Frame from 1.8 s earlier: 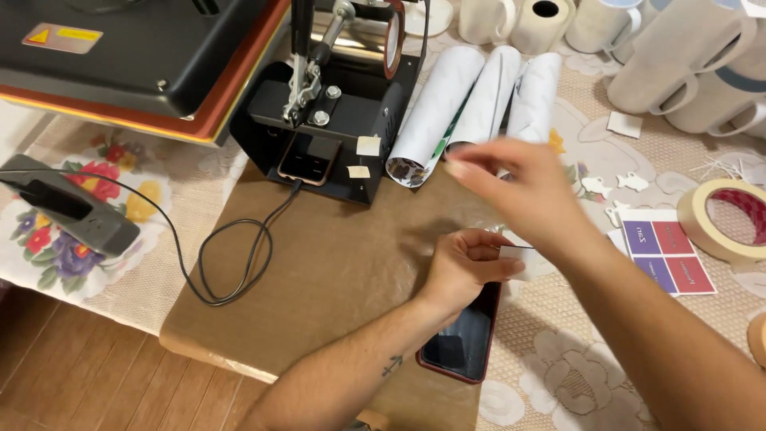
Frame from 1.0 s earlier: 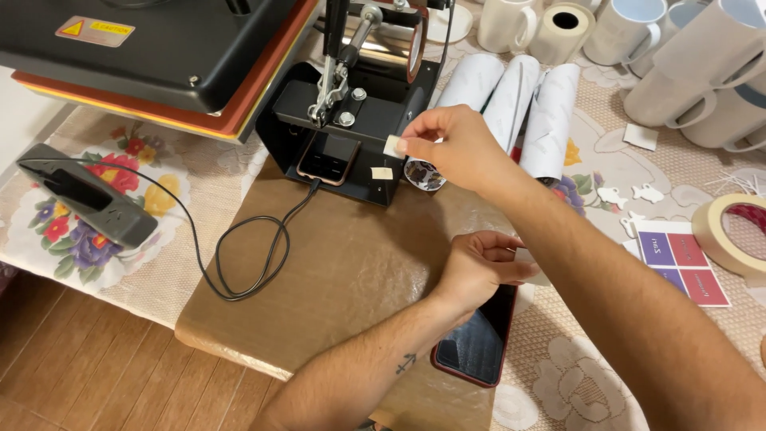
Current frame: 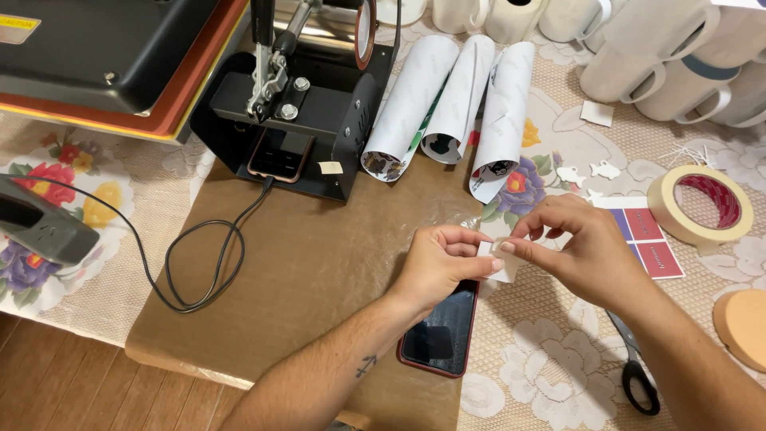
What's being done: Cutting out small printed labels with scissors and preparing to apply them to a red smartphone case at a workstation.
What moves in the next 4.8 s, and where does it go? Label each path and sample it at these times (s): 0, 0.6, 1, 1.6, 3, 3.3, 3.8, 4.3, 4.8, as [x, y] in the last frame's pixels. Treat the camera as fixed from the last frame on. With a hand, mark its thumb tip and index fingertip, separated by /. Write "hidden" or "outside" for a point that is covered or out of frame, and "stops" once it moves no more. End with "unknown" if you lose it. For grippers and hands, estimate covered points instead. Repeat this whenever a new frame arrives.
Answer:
left hand: [501, 264]/[494, 245] [499, 264]/[488, 228] [503, 266]/[490, 227] [504, 271]/[495, 248] [497, 263]/[481, 233] [501, 264]/[485, 239] [507, 268]/[504, 255] [505, 272]/[496, 247] [498, 273]/[494, 244]
right hand: [505, 245]/[516, 245] [498, 255]/[498, 217] [510, 241]/[510, 204] [514, 252]/[510, 247] [494, 255]/[502, 209] [509, 252]/[510, 209] [517, 262]/[547, 242] [518, 264]/[520, 252] [515, 265]/[513, 260]

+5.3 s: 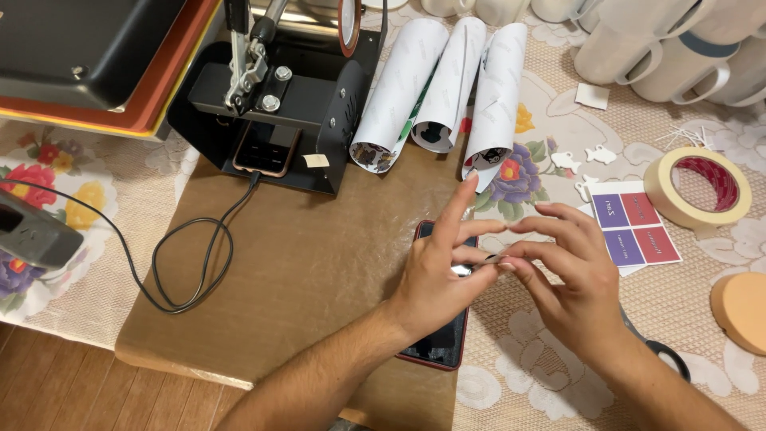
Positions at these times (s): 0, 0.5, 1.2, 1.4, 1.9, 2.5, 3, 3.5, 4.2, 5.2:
small white square label piece: [493, 260] [491, 245] [492, 247] [487, 246] [482, 224] [478, 205] [472, 222] [487, 235] stops
small piece of masking tape: [316, 160] [316, 160] [316, 160] [316, 160] [316, 160] [403, 176] [494, 192] [502, 231] stops
left hand: [504, 270]/[471, 177] [497, 256]/[440, 158] [498, 258]/[491, 199] [489, 251]/[493, 236] [465, 216]/[465, 215] [455, 212]/[453, 209] [474, 229]/[468, 220] [491, 244]/[483, 231] [490, 245]/[482, 230] [493, 241]/[485, 223]
right hand: [507, 260]/[508, 250] [515, 269]/[524, 229] [507, 259]/[509, 256] [500, 253]/[504, 254] [346, 199]/[346, 182] [320, 156]/[317, 156] [496, 196]/[498, 179] [504, 246]/[512, 199] [501, 240]/[513, 204] [496, 247]/[500, 234]

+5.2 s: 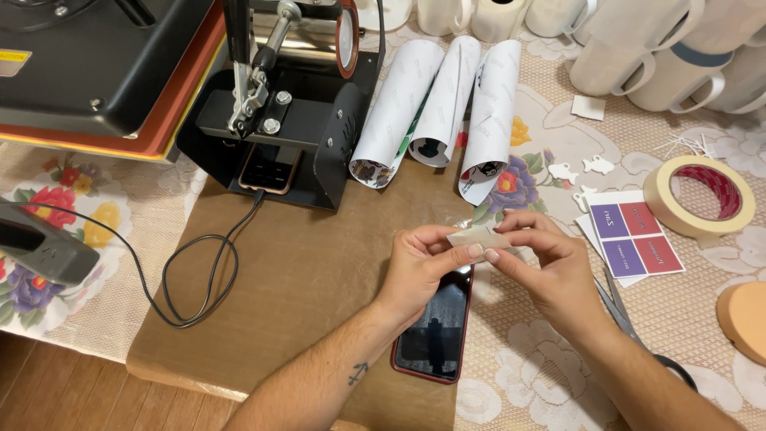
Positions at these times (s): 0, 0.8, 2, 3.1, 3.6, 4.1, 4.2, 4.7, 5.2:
red smartphone with cat sticker: [433, 318] [433, 318] [433, 318] [433, 318] [423, 300] [457, 309] [457, 305] [469, 321] [471, 329]
small white square label piece: [479, 241] [477, 247] [478, 252] [480, 242] [422, 203] [441, 176] [467, 171] [522, 212] [522, 212]
left hand: [484, 249]/[477, 232] [486, 256]/[478, 236] [483, 263]/[480, 249] [485, 251]/[477, 231] [425, 205]/[421, 192] [446, 179]/[441, 163] [467, 180]/[468, 162] [514, 219]/[521, 207] [514, 224]/[517, 207]
right hand: [486, 256]/[490, 242] [507, 248]/[531, 245] [498, 258]/[501, 250] [485, 258]/[497, 222] [378, 329]/[433, 262] [457, 307]/[442, 252] [484, 309]/[453, 284] [476, 313]/[482, 292] [541, 234]/[554, 206]

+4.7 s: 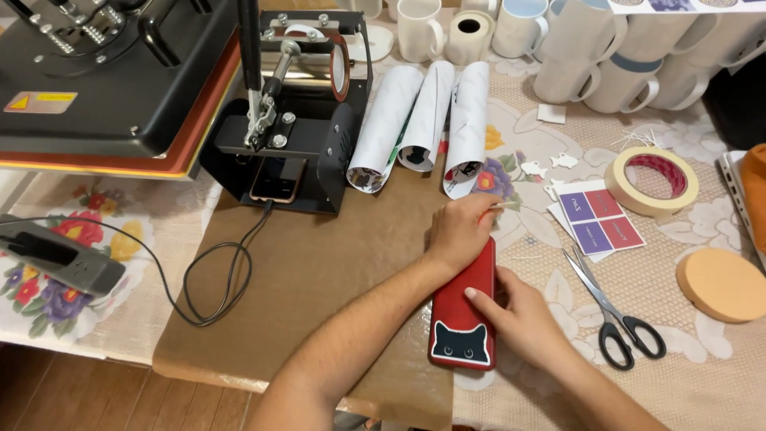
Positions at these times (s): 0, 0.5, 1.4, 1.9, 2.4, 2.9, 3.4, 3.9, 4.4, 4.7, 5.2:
small white square label piece: [502, 205] [500, 203] [453, 256] [456, 255] [455, 258] [458, 256] [458, 257] [454, 256] [455, 257] [454, 257] [460, 252]
left hand: [495, 211]/[500, 200] [495, 214]/[496, 200] [443, 254]/[448, 250] [441, 254]/[445, 252] [443, 256]/[446, 253] [446, 250]/[451, 249] [448, 256]/[447, 256] [447, 253]/[445, 252] [447, 255]/[446, 254] [447, 254]/[446, 253] [453, 263]/[454, 271]
right hand: [468, 291]/[474, 277] [519, 221]/[528, 198] [463, 250]/[456, 247] [478, 256]/[477, 262] [472, 266]/[470, 273] [473, 264]/[474, 269] [472, 264]/[472, 271] [471, 257]/[469, 260] [473, 259]/[471, 261] [473, 262]/[469, 262] [476, 255]/[475, 269]

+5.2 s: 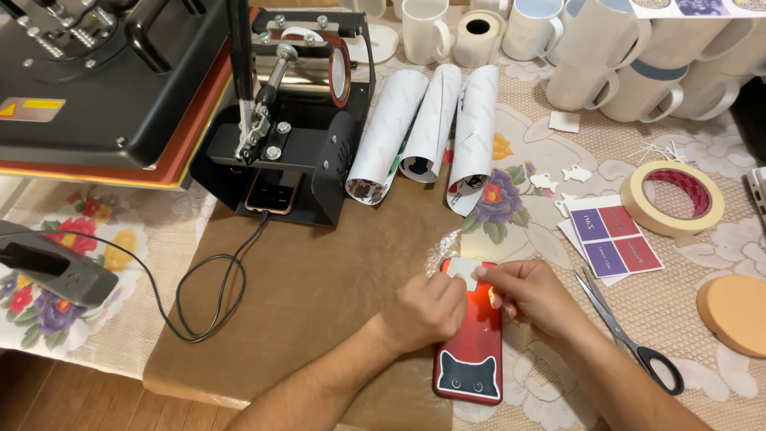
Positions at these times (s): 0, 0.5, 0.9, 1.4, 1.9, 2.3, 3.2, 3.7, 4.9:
red smartphone with cat sticker: [469, 330] [469, 330] [469, 330] [469, 330] [469, 330] [469, 330] [467, 331] [388, 325] [343, 309]
small white square label piece: [464, 272] [466, 280] [458, 277] [467, 280] [463, 278] [460, 279] [444, 279] [514, 141] [556, 195]
left hand: [456, 285]/[457, 293] [479, 317]/[448, 313] [415, 254]/[401, 288] [416, 252]/[395, 287] [436, 282]/[449, 277] [439, 282]/[451, 277] [492, 380]/[450, 312] [368, 334]/[370, 312] [320, 316]/[310, 306]
right hand: [481, 274]/[479, 288] [471, 272]/[499, 278] [458, 263]/[466, 271] [463, 267]/[475, 273] [459, 266]/[466, 271] [458, 265]/[467, 271] [448, 265]/[481, 260] [540, 136]/[528, 138] [589, 176]/[569, 177]

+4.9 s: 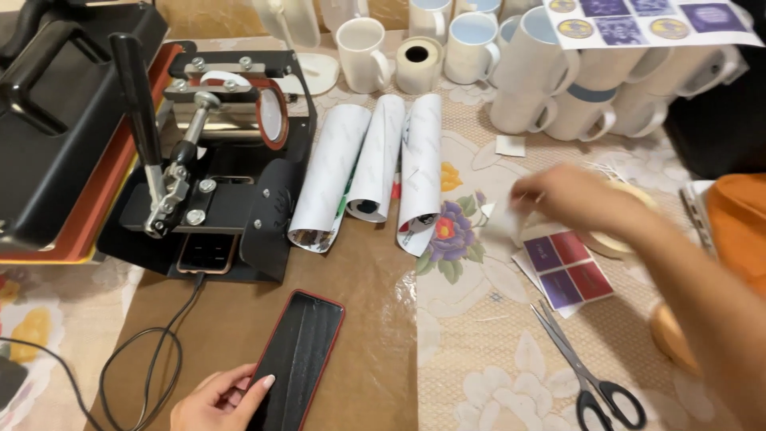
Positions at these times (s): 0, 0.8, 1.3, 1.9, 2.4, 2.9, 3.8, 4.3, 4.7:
red smartphone with cat sticker: [292, 369] [283, 386] [283, 386] [283, 386] [283, 386] [283, 386] [283, 386] [283, 386] [307, 367]
small white square label piece: [503, 225] [484, 341] [493, 286] [483, 278] [521, 179] [513, 173] stops
left hand: [269, 377]/[258, 366] [484, 346]/[479, 338] [476, 279]/[474, 273] [474, 268]/[471, 271] [440, 294]/[433, 246] [384, 326]/[382, 279] unknown
right hand: [532, 204]/[515, 205] [506, 341]/[521, 347] [520, 295]/[518, 285] [497, 279]/[496, 280] [538, 179]/[538, 181] [523, 169]/[541, 171] [562, 185]/[562, 186] [629, 287]/[624, 279] [544, 314]/[604, 256]

